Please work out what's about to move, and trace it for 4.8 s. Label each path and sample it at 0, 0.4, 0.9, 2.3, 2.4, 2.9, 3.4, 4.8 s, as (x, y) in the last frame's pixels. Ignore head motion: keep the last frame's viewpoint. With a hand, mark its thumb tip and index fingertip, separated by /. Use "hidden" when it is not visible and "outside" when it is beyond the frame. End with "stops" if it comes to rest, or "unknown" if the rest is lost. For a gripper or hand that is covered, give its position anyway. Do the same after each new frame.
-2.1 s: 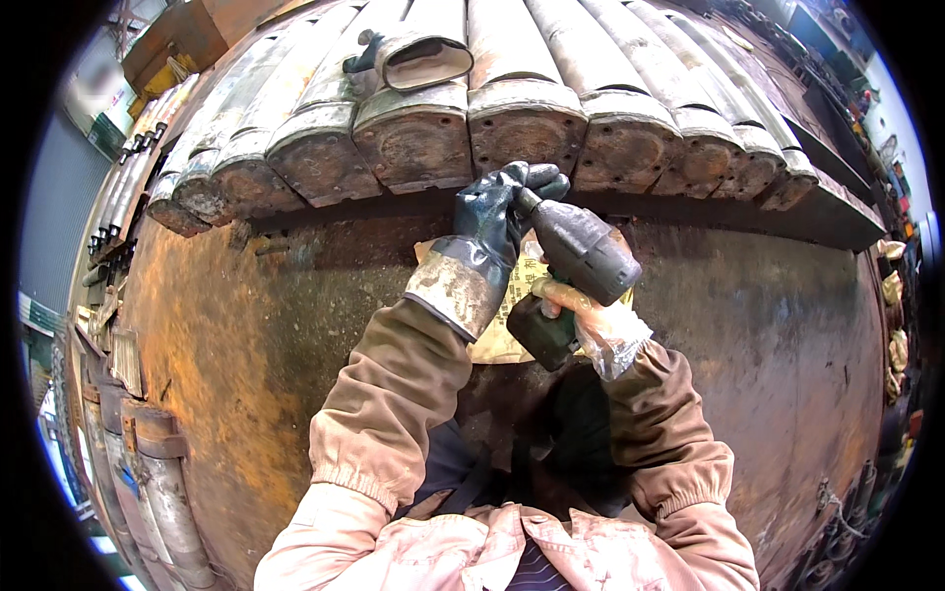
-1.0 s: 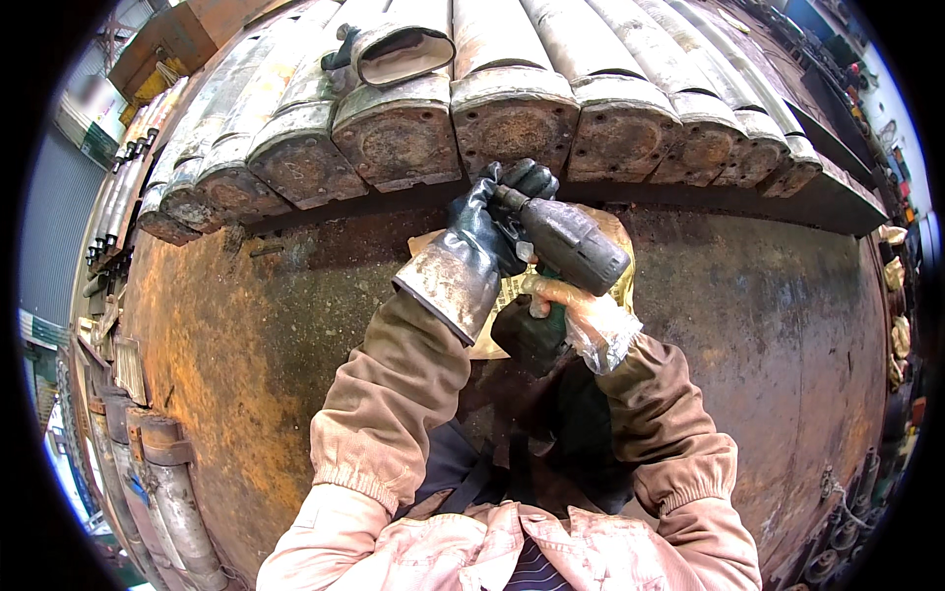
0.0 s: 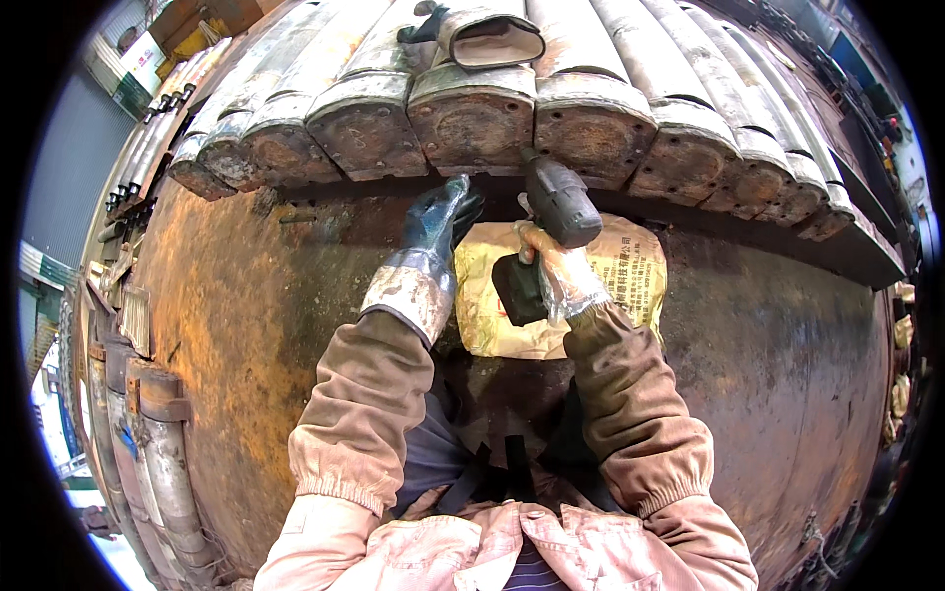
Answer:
cordless impact wrench: (561, 204) (514, 213) (524, 210) (612, 262) (625, 261) (575, 234) (501, 219) (521, 245)
metal wrench socket: (530, 155) (519, 155) (524, 153) (573, 204) (589, 198) (537, 183) (479, 170) (490, 190)
left hand: (464, 179)/(467, 186) (454, 179)/(461, 181) (448, 177)/(458, 182) (563, 174)/(572, 172) (564, 178)/(572, 180) (510, 188)/(503, 188) (411, 180)/(423, 185) (477, 172)/(496, 188)
right hand: (520, 230)/(525, 238) (510, 223)/(512, 211) (506, 224)/(510, 217) (575, 297)/(588, 236) (583, 291)/(595, 237) (537, 257)/(546, 252) (468, 238)/(473, 248) (497, 261)/(497, 224)

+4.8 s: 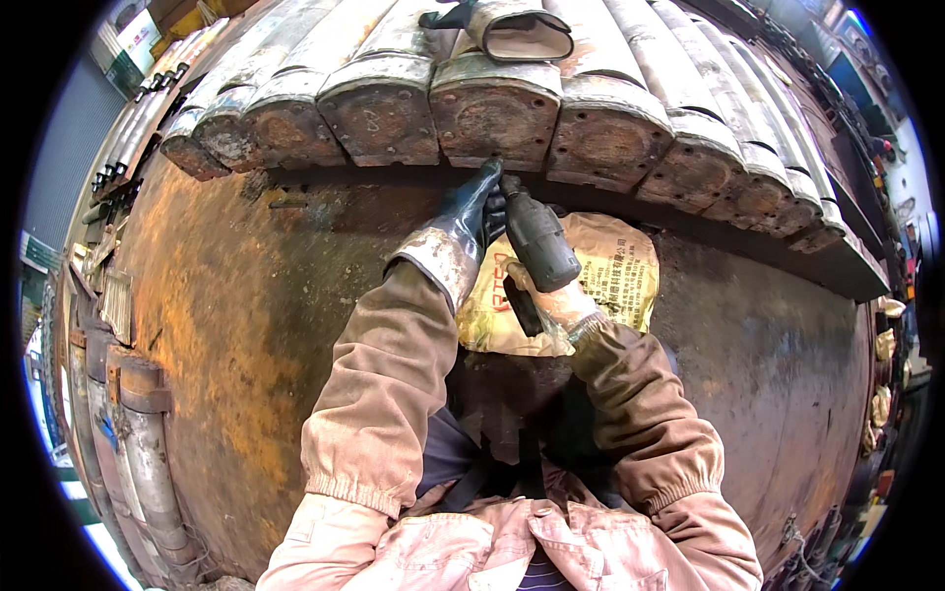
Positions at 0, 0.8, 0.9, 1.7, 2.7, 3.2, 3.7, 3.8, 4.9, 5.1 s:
cordless impact wrench: (537, 241) (622, 264) (622, 263) (584, 232) (451, 206) (458, 205) (461, 203) (456, 205) (516, 220) (531, 228)
metal wrench socket: (509, 183) (581, 205) (580, 203) (549, 176) (455, 148) stops
left hand: (497, 165)/(513, 182) (569, 173)/(597, 182) (566, 168)/(594, 179) (517, 193)/(517, 188) (380, 167)/(390, 166) (367, 163)/(381, 162) (371, 161)/(382, 162) (366, 162)/(378, 161) (443, 135)/(468, 153) (451, 133)/(473, 152)
right hand: (511, 255)/(515, 217) (584, 293)/(590, 283) (584, 290)/(590, 277) (546, 258)/(552, 259) (455, 201)/(450, 199) (431, 210)/(435, 212) (454, 207)/(443, 203) (465, 206)/(447, 202) (475, 249)/(483, 195) (491, 250)/(502, 208)

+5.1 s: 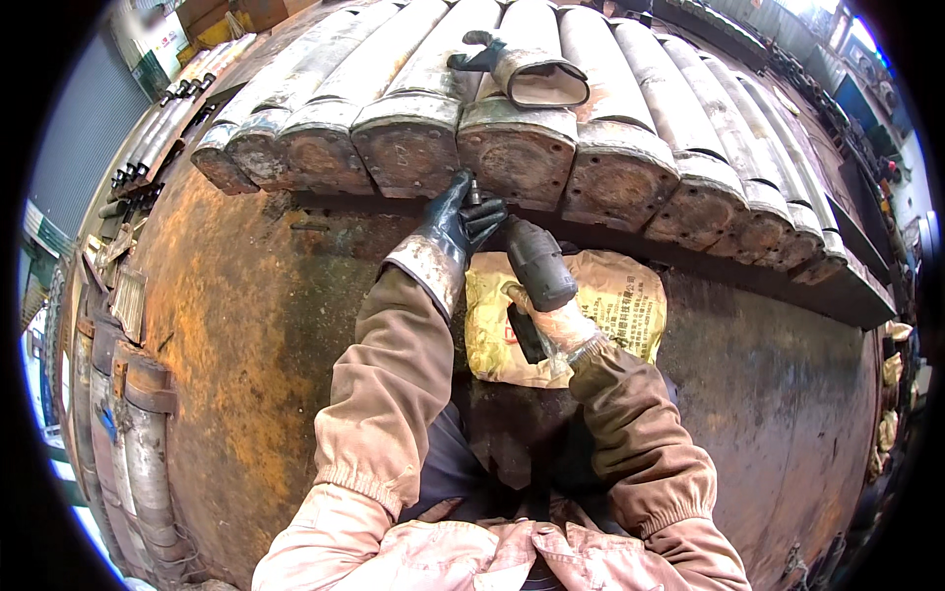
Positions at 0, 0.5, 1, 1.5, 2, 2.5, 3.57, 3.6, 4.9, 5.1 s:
cordless impact wrench: (537, 264) (558, 277) (579, 304) (579, 294) (600, 300) (623, 305) (532, 215) (530, 211) (498, 194) (509, 203)
metal wrench socket: (472, 191) (467, 182) (517, 208) (551, 235) (562, 249) (577, 254) (492, 161) (491, 154) (488, 142) (487, 143)
left hand: (464, 172)/(484, 191) (465, 169)/(475, 172) (514, 191)/(543, 213) (538, 210)/(576, 225) (562, 221)/(590, 245) (569, 215)/(600, 239) (411, 210)/(415, 210) (406, 206)/(411, 205) (381, 192)/(407, 197) (401, 182)/(426, 187)
right hand: (500, 285)/(511, 245) (521, 296)/(528, 272) (545, 329)/(552, 273) (555, 302)/(558, 268) (572, 328)/(574, 309) (590, 342)/(585, 332) (493, 246)/(496, 239) (488, 240)/(491, 229) (482, 215)/(478, 209) (474, 230)/(484, 215)

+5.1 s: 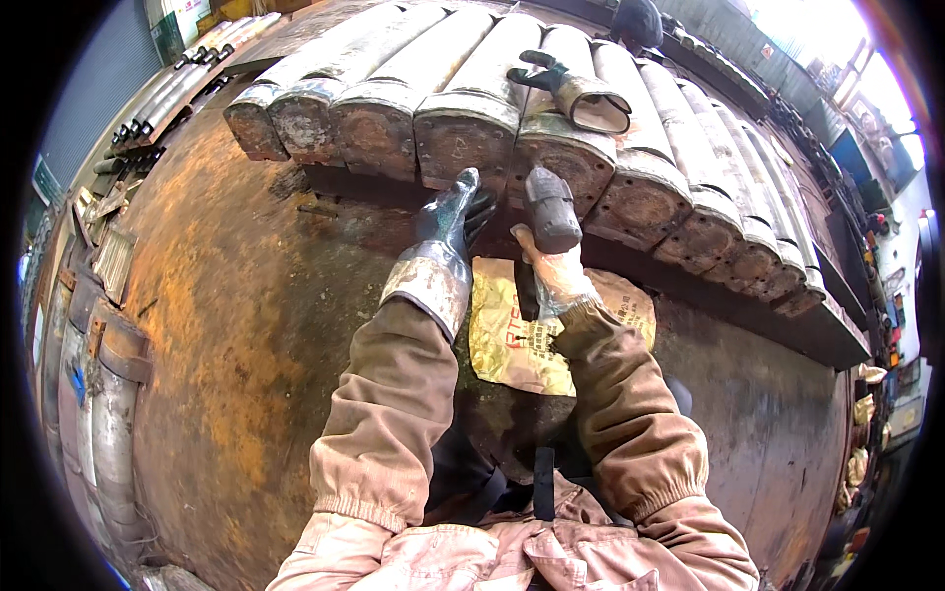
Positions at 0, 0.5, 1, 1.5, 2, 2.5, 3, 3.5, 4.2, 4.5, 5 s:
cordless impact wrench: (551, 210) (560, 204) (514, 201) (533, 197) (543, 196) (551, 276) (599, 328) (648, 323) (654, 338) (671, 318) (709, 340)
metal wrench socket: (537, 154) (539, 156) (524, 152) (531, 153) (535, 152) (524, 224) (577, 273) (611, 279) (619, 297) (636, 261) (691, 272)
left hand: (464, 171)/(477, 183) (488, 165)/(501, 179) (412, 168)/(441, 180) (438, 169)/(460, 181) (443, 170)/(465, 181) (499, 189)/(504, 200) (590, 242)/(598, 261) (621, 253)/(627, 266) (629, 272)/(632, 279) (572, 239)/(567, 243) (499, 328)/(454, 321)
right hand: (517, 229)/(526, 217) (519, 222)/(526, 207) (498, 220)/(516, 207) (531, 226)/(550, 203) (575, 218)/(577, 199) (525, 237)/(511, 213) (577, 301)/(565, 280) (623, 313)/(611, 291) (630, 319)/(618, 297) (642, 340)/(643, 301) (667, 347)/(681, 319)

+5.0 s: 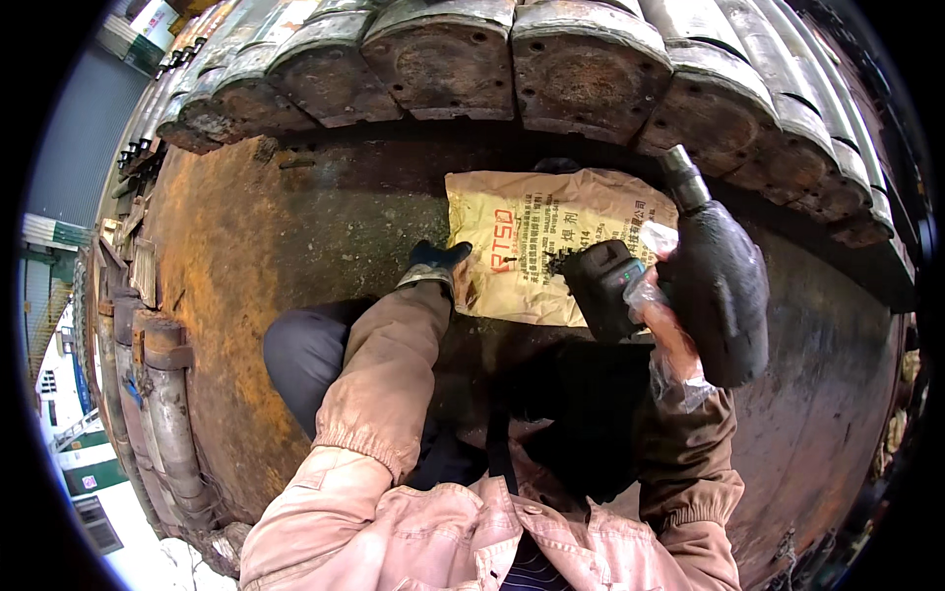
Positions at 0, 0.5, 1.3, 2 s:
cordless impact wrench: (713, 290) (720, 276) (663, 224) (640, 195)
yellow printed sack: (555, 245) (548, 239) (399, 219) (356, 273)
metal wrench socket: (681, 171) (685, 162) (606, 121) (565, 93)
left hand: (471, 249)/(425, 246) (463, 248)/(443, 246) (310, 224)/(295, 230) (252, 321)/(254, 318)
right hand: (640, 296)/(665, 250) (642, 297)/(662, 251) (582, 265)/(587, 210) (580, 247)/(577, 183)

